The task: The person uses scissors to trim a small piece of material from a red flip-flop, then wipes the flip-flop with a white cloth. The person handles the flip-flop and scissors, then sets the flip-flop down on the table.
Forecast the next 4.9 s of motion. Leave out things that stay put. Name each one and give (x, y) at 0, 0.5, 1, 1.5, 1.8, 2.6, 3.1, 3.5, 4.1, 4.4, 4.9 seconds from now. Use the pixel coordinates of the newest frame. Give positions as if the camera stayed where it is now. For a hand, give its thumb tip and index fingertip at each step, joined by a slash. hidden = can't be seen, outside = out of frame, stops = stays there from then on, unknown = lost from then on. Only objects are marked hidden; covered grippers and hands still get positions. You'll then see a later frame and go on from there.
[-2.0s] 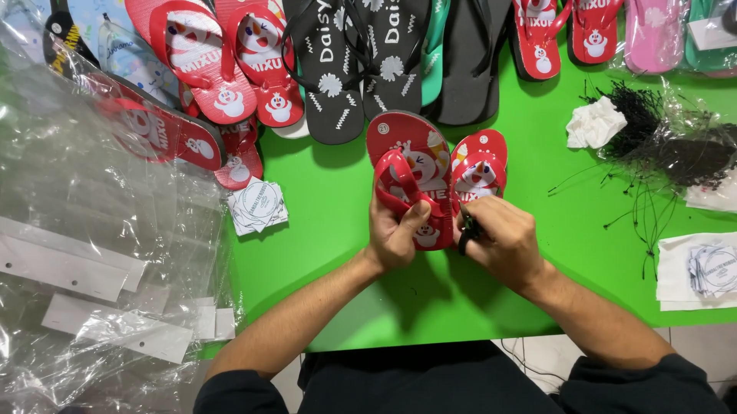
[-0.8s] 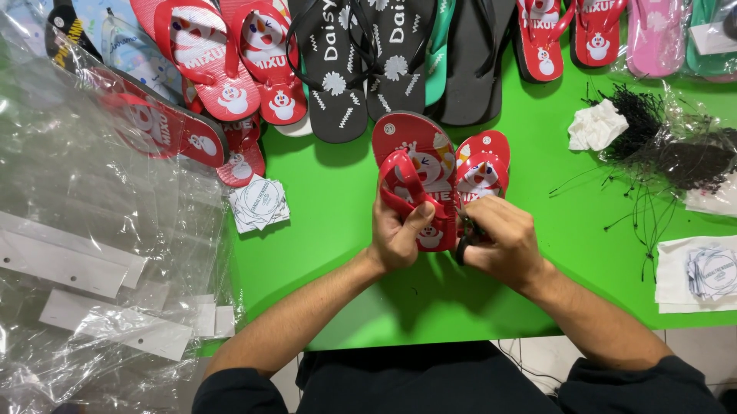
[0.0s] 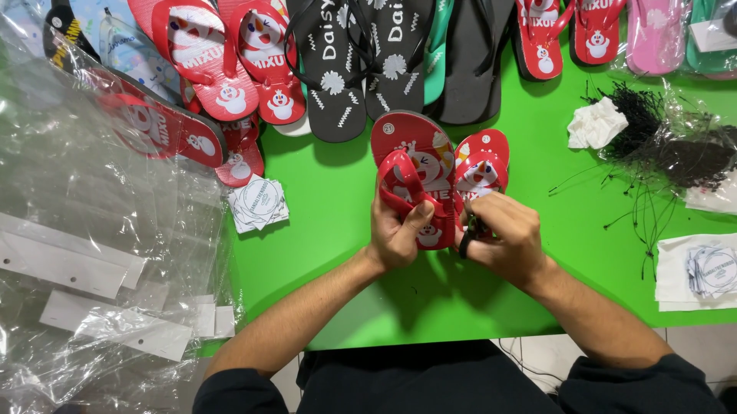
red Mixue flip-flop (left foot): (418, 181) (423, 183) (421, 182) (419, 178) (421, 179) (416, 177) (422, 180) (418, 176) (438, 183) stops
black-handled scissors: (471, 228) (466, 225) (467, 223) (465, 222) (464, 219) (468, 220) (466, 216) (479, 212) (509, 195) stops
left hand: (424, 201)/(416, 183) (428, 205)/(419, 179) (428, 203)/(421, 181) (428, 195)/(420, 176) (423, 201)/(416, 179) (422, 197)/(414, 171) (425, 201)/(420, 177) (424, 199)/(419, 183) (444, 204)/(437, 178) stops
right hand: (458, 221)/(464, 219) (469, 229)/(461, 218) (465, 225)/(460, 221) (462, 218)/(459, 215) (464, 222)/(458, 215) (460, 213)/(461, 209) (466, 217)/(459, 212) (456, 204)/(464, 211) (480, 200)/(488, 188) (475, 202)/(489, 186) (470, 207)/(483, 184)

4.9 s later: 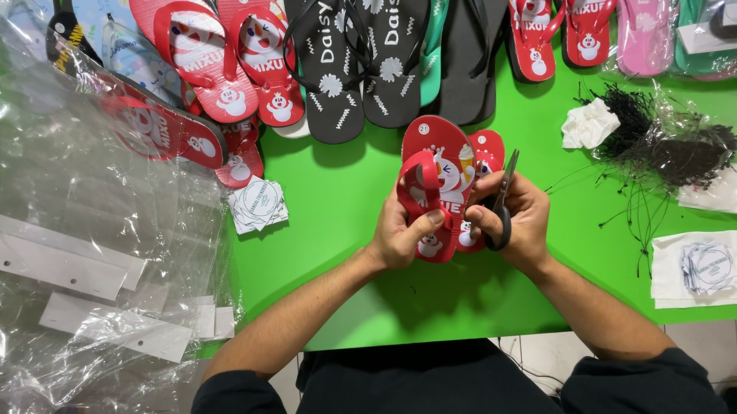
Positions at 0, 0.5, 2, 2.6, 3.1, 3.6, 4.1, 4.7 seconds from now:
red Mixue flip-flop (left foot): (436, 189) (433, 189) (452, 208) (456, 194) (453, 212) (452, 217) (459, 226) (473, 199)
black-handled scissors: (501, 201) (501, 206) (530, 195) (522, 186) (514, 193) (511, 196) (514, 197) (533, 183)
left hand: (442, 210)/(437, 185) (439, 207)/(435, 185) (445, 224)/(460, 211) (456, 224)/(462, 170) (432, 200)/(449, 187) (445, 222)/(443, 184) (426, 201)/(436, 186) (442, 218)/(464, 210)
right hand: (466, 212)/(479, 189) (465, 218)/(482, 196) (491, 206)/(545, 161) (490, 187)/(532, 150) (482, 194)/(519, 156) (483, 201)/(510, 159) (483, 200)/(511, 162) (510, 179)/(540, 147)

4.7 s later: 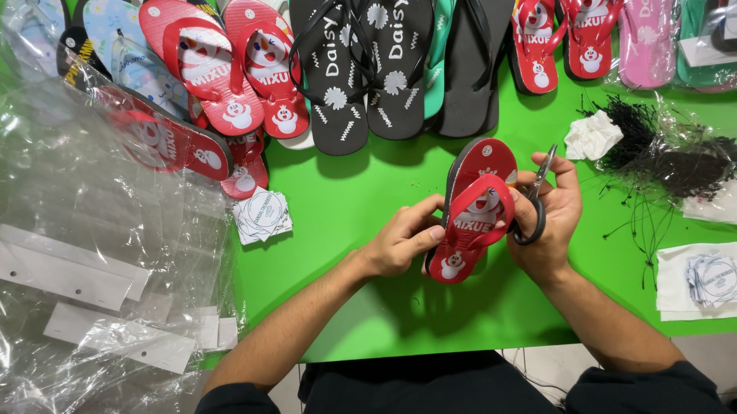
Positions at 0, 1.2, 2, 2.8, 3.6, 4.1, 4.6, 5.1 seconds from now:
red Mixue flip-flop (left foot): (473, 210) (475, 196) (469, 198) (452, 227) (445, 239) (451, 246) (455, 233) (445, 173)
black-handled scissors: (533, 194) (537, 199) (529, 208) (511, 203) (500, 211) (497, 212) (512, 202) (528, 176)
left hand: (443, 229)/(464, 221) (462, 245)/(456, 198) (456, 213)/(454, 220) (433, 189)/(446, 210) (420, 183)/(431, 193) (424, 183)/(444, 192) (404, 181)/(439, 192) (425, 186)/(437, 193)
right hand: (511, 191)/(540, 158) (506, 191)/(556, 165) (491, 204)/(550, 173) (478, 204)/(515, 165) (466, 219)/(497, 174) (463, 220)/(490, 176) (477, 207)/(512, 164) (495, 185)/(524, 151)

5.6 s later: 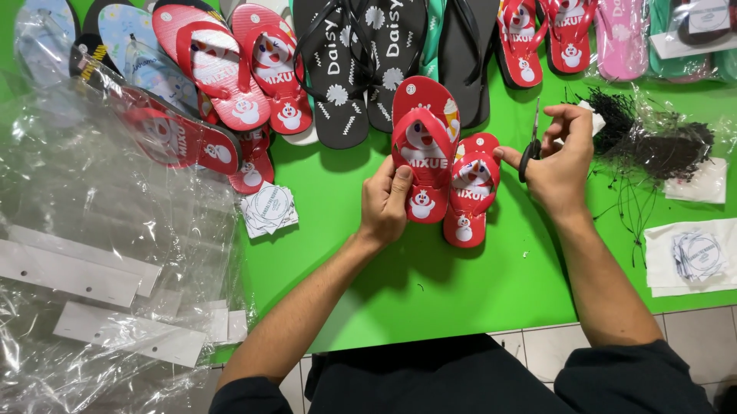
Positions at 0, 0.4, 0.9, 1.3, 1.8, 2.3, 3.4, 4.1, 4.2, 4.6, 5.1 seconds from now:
red Mixue flip-flop (left foot): (425, 149) (435, 165) (424, 189) (419, 199) (413, 203) (417, 197) (407, 232) (411, 212) (411, 212) (385, 229) (385, 229)
black-handled scissors: (533, 145) (524, 169) (536, 199) (524, 229) (492, 241) (491, 210) stops
crumpled white cloth: (592, 118) (592, 118) (592, 118) (592, 118) (592, 118) (561, 136) (464, 175) (481, 166) (501, 161) (510, 211) (518, 200)
left hand: (402, 168)/(411, 185) (415, 173)/(405, 189) (400, 179)/(393, 194) (395, 185)/(387, 199) (402, 186)/(394, 198) (406, 183)/(389, 196) (394, 221)/(369, 221) (428, 219)/(418, 218) (428, 221)/(421, 217) (430, 227)/(426, 217) (446, 238)/(442, 227)
right hand: (499, 146)/(549, 114) (490, 164)/(532, 153) (496, 178)/(510, 167) (484, 200)/(503, 174) (492, 199)/(489, 176) (559, 134)/(573, 113) (472, 170)/(468, 171) (479, 179)/(480, 175) (497, 167)/(500, 174) (494, 213)/(500, 228) (498, 191)/(522, 216)

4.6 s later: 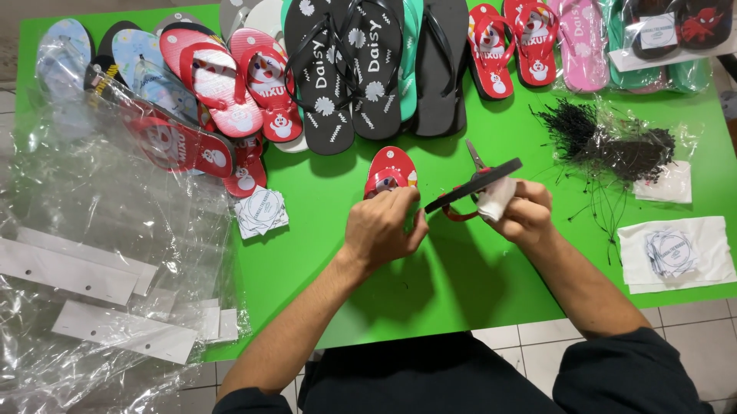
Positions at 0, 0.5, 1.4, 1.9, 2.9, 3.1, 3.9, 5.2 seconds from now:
red Mixue flip-flop (right foot): (473, 189) (459, 186) (423, 193) stops
crumpled white cloth: (495, 199) (498, 183) (434, 162) (434, 179) (422, 200) (414, 215) (419, 233) (406, 235)
left hand: (418, 213)/(414, 203) (433, 222)/(430, 212) (400, 205)/(404, 166) (402, 206)/(405, 168) (389, 201)/(402, 174) (383, 199)/(397, 174) (376, 196)/(393, 169) (385, 200)/(408, 156)
right hand: (481, 203)/(486, 215) (480, 175)/(504, 198) (430, 195)/(425, 190) (431, 207)/(416, 196) (420, 217)/(409, 218) (410, 233)/(400, 237) (432, 245)/(420, 244) (407, 247)/(408, 232)

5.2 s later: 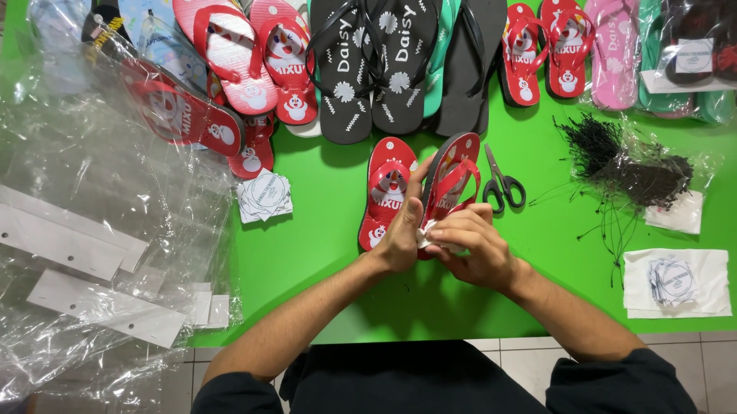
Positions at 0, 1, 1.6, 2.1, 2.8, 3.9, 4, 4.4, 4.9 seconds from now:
red Mixue flip-flop (right foot): (448, 192) (469, 194) (475, 202) (480, 191) (468, 190) (463, 192) (467, 195) (464, 191) (460, 191)
crumpled white cloth: (427, 235) (496, 182) (493, 189) (479, 198) (463, 204) (466, 202) (463, 212) (454, 214) (512, 192)
left hand: (415, 196)/(438, 152) (456, 207)/(471, 159) (461, 209)/(480, 168) (460, 203)/(482, 163) (449, 190)/(475, 157) (442, 187)/(474, 164) (448, 189)/(476, 163) (438, 188)/(464, 161) (432, 193)/(459, 177)
right hand: (427, 246)/(431, 231) (512, 188)/(506, 168) (490, 194)/(495, 184) (482, 202)/(483, 200) (462, 222)/(455, 219) (468, 223)/(475, 231) (462, 224)/(471, 230) (452, 226)/(453, 235) (515, 209)/(516, 217)

